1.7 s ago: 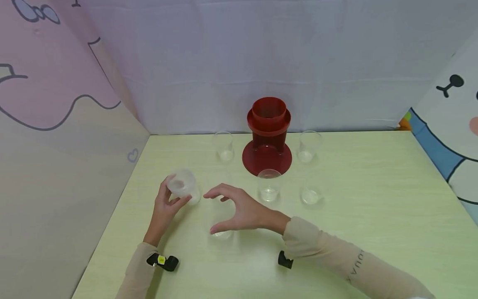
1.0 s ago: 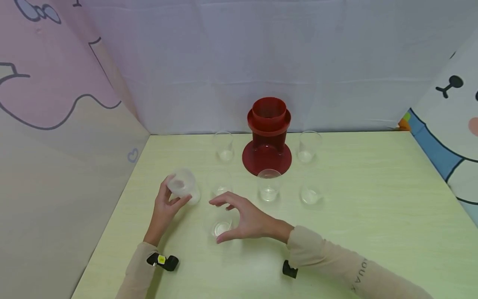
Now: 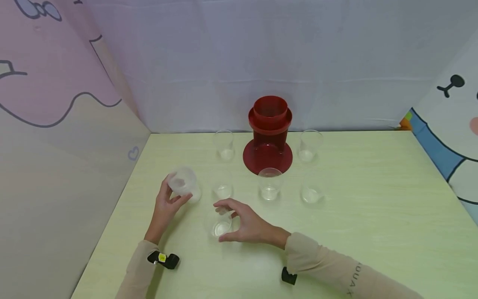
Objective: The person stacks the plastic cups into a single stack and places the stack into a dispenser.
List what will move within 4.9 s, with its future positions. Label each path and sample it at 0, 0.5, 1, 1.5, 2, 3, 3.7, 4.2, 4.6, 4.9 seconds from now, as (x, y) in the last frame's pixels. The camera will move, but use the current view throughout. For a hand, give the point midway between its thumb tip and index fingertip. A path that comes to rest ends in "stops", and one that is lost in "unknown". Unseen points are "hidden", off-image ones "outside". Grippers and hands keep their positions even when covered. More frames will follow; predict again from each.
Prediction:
clear plastic cup: (220, 223) (220, 222) (218, 219) (215, 216) (210, 213) (194, 197) (188, 188) (183, 182) (178, 178) (175, 172)
right hand: (214, 223) (213, 221) (211, 217) (207, 215) (202, 212) (189, 196) (184, 184) (181, 179) (177, 174) (173, 167)

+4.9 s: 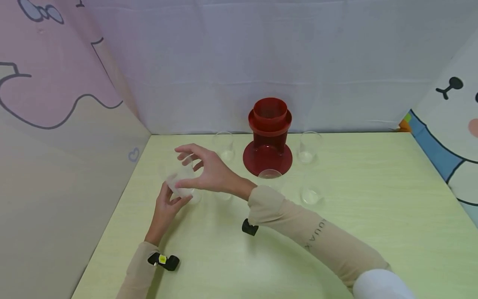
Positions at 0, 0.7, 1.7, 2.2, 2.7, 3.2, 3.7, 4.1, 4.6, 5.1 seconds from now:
clear plastic cup: (176, 173) (173, 167) (178, 176) (180, 181) (182, 182) stops
right hand: (174, 168) (169, 161) (176, 173) (180, 176) (181, 178) (182, 175) (186, 174) (192, 175) (202, 176) (210, 177)

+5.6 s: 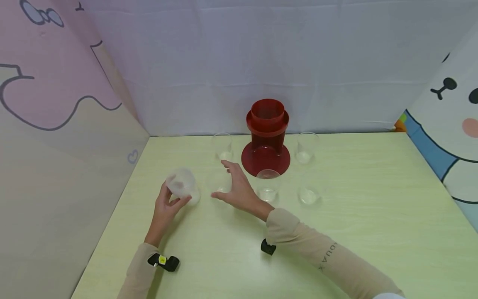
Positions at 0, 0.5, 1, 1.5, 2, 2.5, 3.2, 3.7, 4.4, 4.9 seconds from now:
clear plastic cup: (220, 186) (220, 186) (221, 185) (220, 184) (217, 182) (214, 179) (208, 175) (203, 171) (195, 164) (186, 162)
right hand: (215, 177) (219, 180) (219, 185) (218, 184) (215, 181) (213, 178) (208, 172) (204, 169) (196, 161) (186, 159)

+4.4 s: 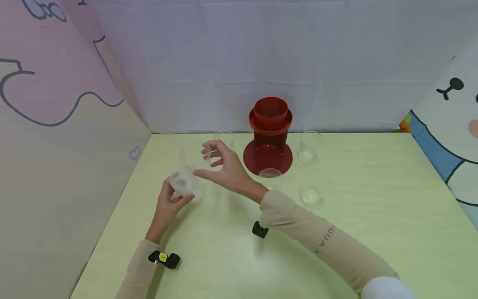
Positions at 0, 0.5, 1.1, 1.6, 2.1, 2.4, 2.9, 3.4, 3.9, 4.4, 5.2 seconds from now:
clear plastic cup: (196, 161) (187, 159) (180, 159) (177, 164) (179, 170) (179, 173) (181, 177) (183, 180) stops
right hand: (198, 159) (188, 157) (179, 155) (175, 159) (177, 165) (178, 167) (178, 171) (183, 175) (186, 177) (191, 176) (203, 179)

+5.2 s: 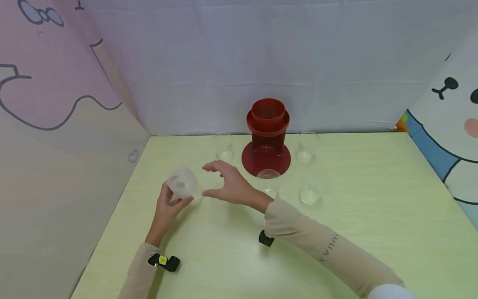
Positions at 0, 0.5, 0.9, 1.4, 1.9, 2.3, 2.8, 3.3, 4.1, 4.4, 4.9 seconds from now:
right hand: (202, 180) (210, 180) (219, 178) (232, 176) (248, 174) (256, 175) (264, 179) (267, 184) (267, 182) (265, 182) (260, 179)

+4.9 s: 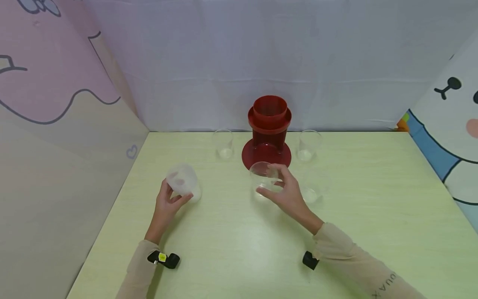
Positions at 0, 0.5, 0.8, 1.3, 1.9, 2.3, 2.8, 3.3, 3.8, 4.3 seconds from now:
clear plastic cup: (262, 179) (258, 177) (254, 174) (246, 170) (236, 170) (230, 170) (222, 168) (215, 167) (208, 165) (200, 163)
right hand: (261, 177) (256, 174) (251, 173) (243, 169) (234, 169) (227, 168) (221, 167) (214, 164) (207, 162) (199, 160)

